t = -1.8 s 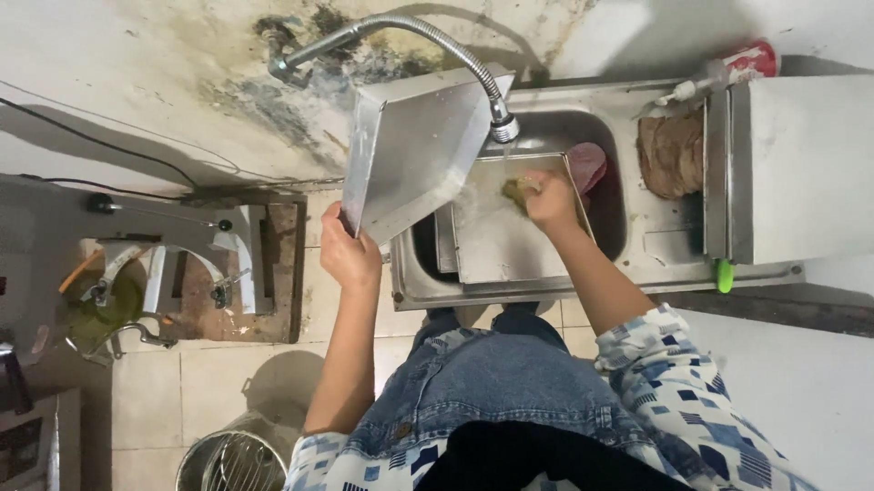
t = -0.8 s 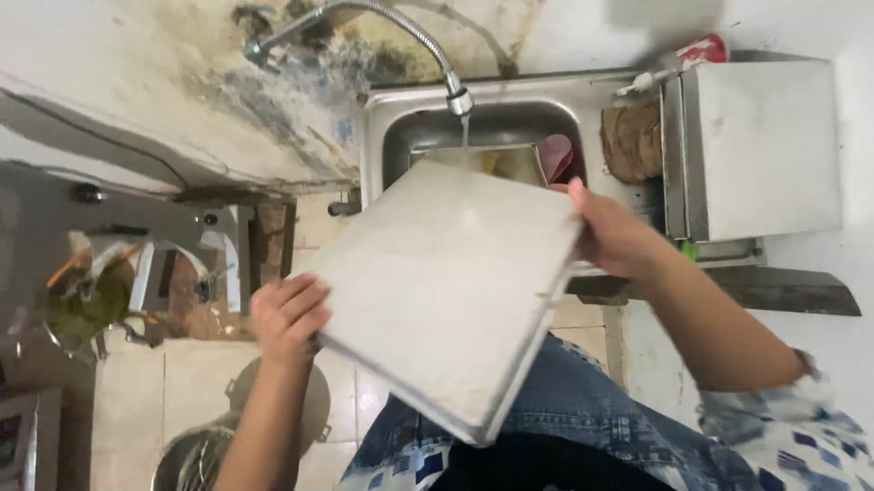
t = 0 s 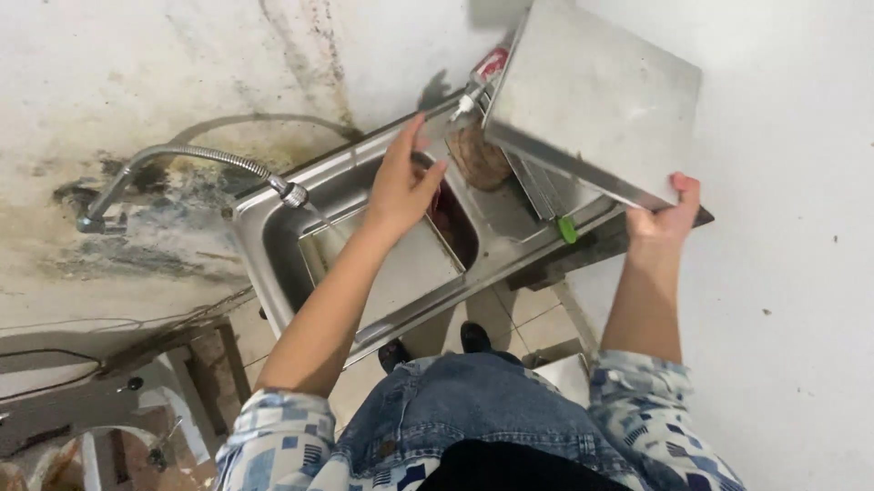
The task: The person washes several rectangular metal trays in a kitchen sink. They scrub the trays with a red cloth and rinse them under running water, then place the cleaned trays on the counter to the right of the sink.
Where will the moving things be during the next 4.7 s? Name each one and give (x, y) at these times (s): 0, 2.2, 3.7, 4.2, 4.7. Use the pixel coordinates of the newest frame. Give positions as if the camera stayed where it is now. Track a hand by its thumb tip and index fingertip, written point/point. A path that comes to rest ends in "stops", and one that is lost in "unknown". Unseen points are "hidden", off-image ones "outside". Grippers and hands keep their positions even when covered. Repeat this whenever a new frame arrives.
rectangular metal tray: (601, 106) (553, 122) stops
rectangular metal tray: (389, 266) (389, 266) (364, 251) (371, 255) (375, 262)
yellow-green sponge: (373, 225) (373, 225) (323, 283) (320, 247) (315, 274)
left hand: (442, 163)/(417, 119) (310, 207)/(335, 183) (282, 242)/(315, 262) (291, 252)/(323, 275) (326, 264)/(325, 263)
right hand: (671, 176)/(668, 158) (307, 211)/(310, 210) (336, 294)/(334, 294) (325, 253)/(326, 251) (329, 286)/(335, 286)

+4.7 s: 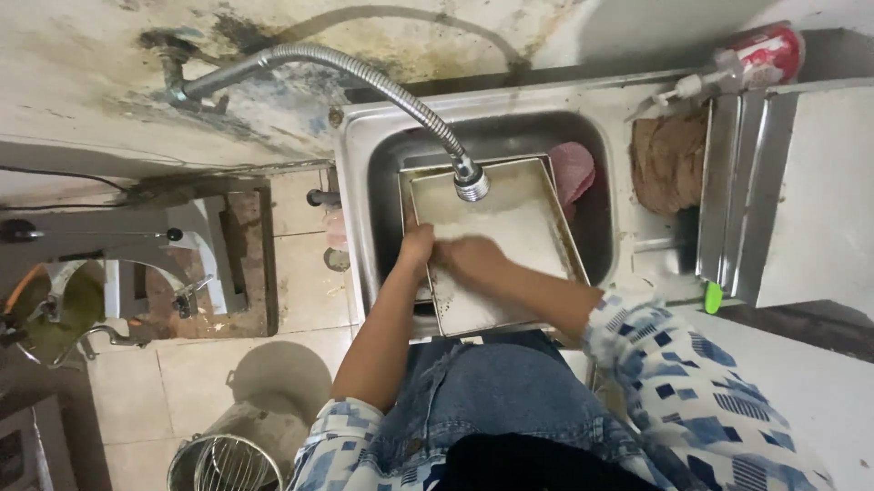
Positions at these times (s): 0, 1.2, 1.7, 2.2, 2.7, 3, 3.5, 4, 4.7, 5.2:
rectangular metal tray: (494, 245) (433, 188) (437, 170) (440, 172) (442, 163) (440, 174) (448, 168) (445, 162) (454, 149) (457, 162)
yellow-green sponge: (440, 255) hidden hidden hidden hidden hidden (493, 168) (492, 182) (473, 205) (494, 170)
left hand: (438, 225)/(431, 214) (418, 211)/(390, 139) (421, 197)/(414, 132) (425, 211)/(426, 152) (416, 230)/(415, 165) (401, 245)/(405, 175) (405, 233)/(415, 166) (406, 226)/(415, 157) (422, 216)/(422, 154) (415, 227)/(429, 161)
right hand: (441, 263)/(444, 259) (459, 113)/(451, 106) (457, 192)/(468, 165) (513, 113)/(501, 115) (451, 211)/(456, 199) (462, 197)/(465, 194) (487, 161)/(498, 147) (479, 187)/(491, 171) (468, 205)/(472, 208) (490, 166)/(499, 169)

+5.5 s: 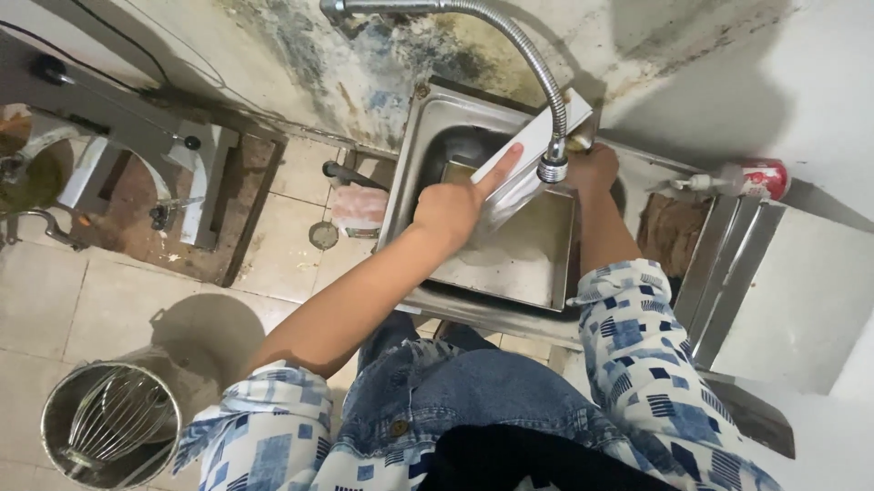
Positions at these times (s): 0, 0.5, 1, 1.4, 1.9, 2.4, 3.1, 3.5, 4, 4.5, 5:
rectangular metal tray: (526, 166) (514, 170) (512, 162) (503, 171) (501, 176) (512, 193) (487, 204) (487, 195) (526, 199) (526, 204) (519, 189)
yellow-green sponge: (579, 145) (579, 145) (503, 204) (485, 225) (539, 217) (601, 151) (559, 170) (536, 238) (520, 237) (532, 245) (465, 240)
left hand: (462, 207)/(510, 153) (458, 224)/(487, 172) (448, 215)/(475, 163) (439, 220)/(461, 169) (444, 225)/(429, 168) (435, 216)/(428, 192) (427, 221)/(421, 193) (425, 218)/(419, 190) (445, 226)/(443, 196) (442, 219)/(447, 188) (466, 207)/(456, 191)
right hand: (571, 154)/(574, 162) (567, 148)/(571, 148) (502, 207)/(504, 206) (478, 226)/(494, 225) (541, 225)/(544, 220) (616, 143)/(613, 144) (556, 176)/(563, 169) (541, 241)/(545, 234) (526, 238)/(526, 235) (533, 235)/(537, 226) (464, 239)/(466, 239)

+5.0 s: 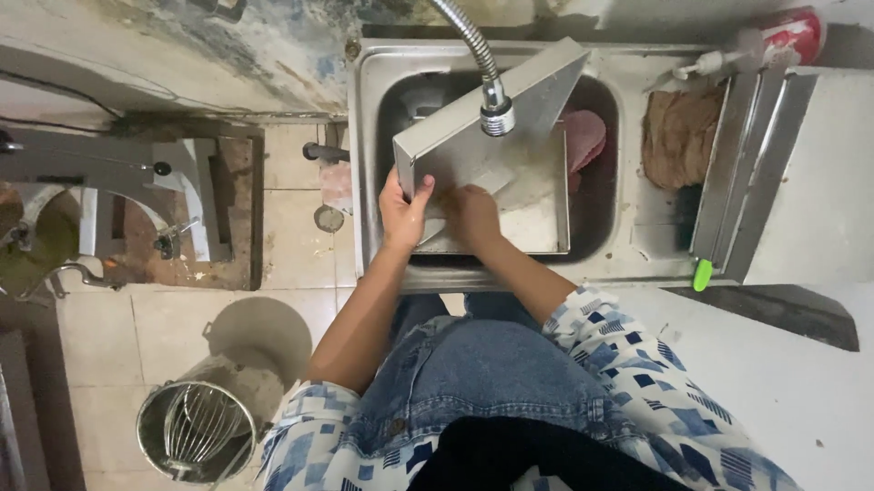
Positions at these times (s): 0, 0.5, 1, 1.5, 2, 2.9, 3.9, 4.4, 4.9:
rectangular metal tray: (485, 139) (486, 137) (478, 134) (478, 137) (557, 187) (500, 168) stops
yellow-green sponge: (448, 205) (473, 181) (498, 158) (502, 142) (528, 155) (582, 182) (511, 171) (479, 136) (447, 101)
left hand: (431, 177)/(417, 160) (421, 172)/(413, 159) (411, 161)/(395, 155) (433, 180)/(419, 171) (502, 265)/(539, 219) (428, 149)/(422, 162) (431, 171)/(435, 173) stops
right hand: (446, 204)/(450, 203) (414, 234)/(412, 226) (500, 165)/(503, 156) (498, 140)/(500, 136) (684, 135)/(610, 133) (591, 153)/(602, 153) (510, 182)/(504, 156) (476, 103)/(474, 91) (454, 95)/(455, 81)

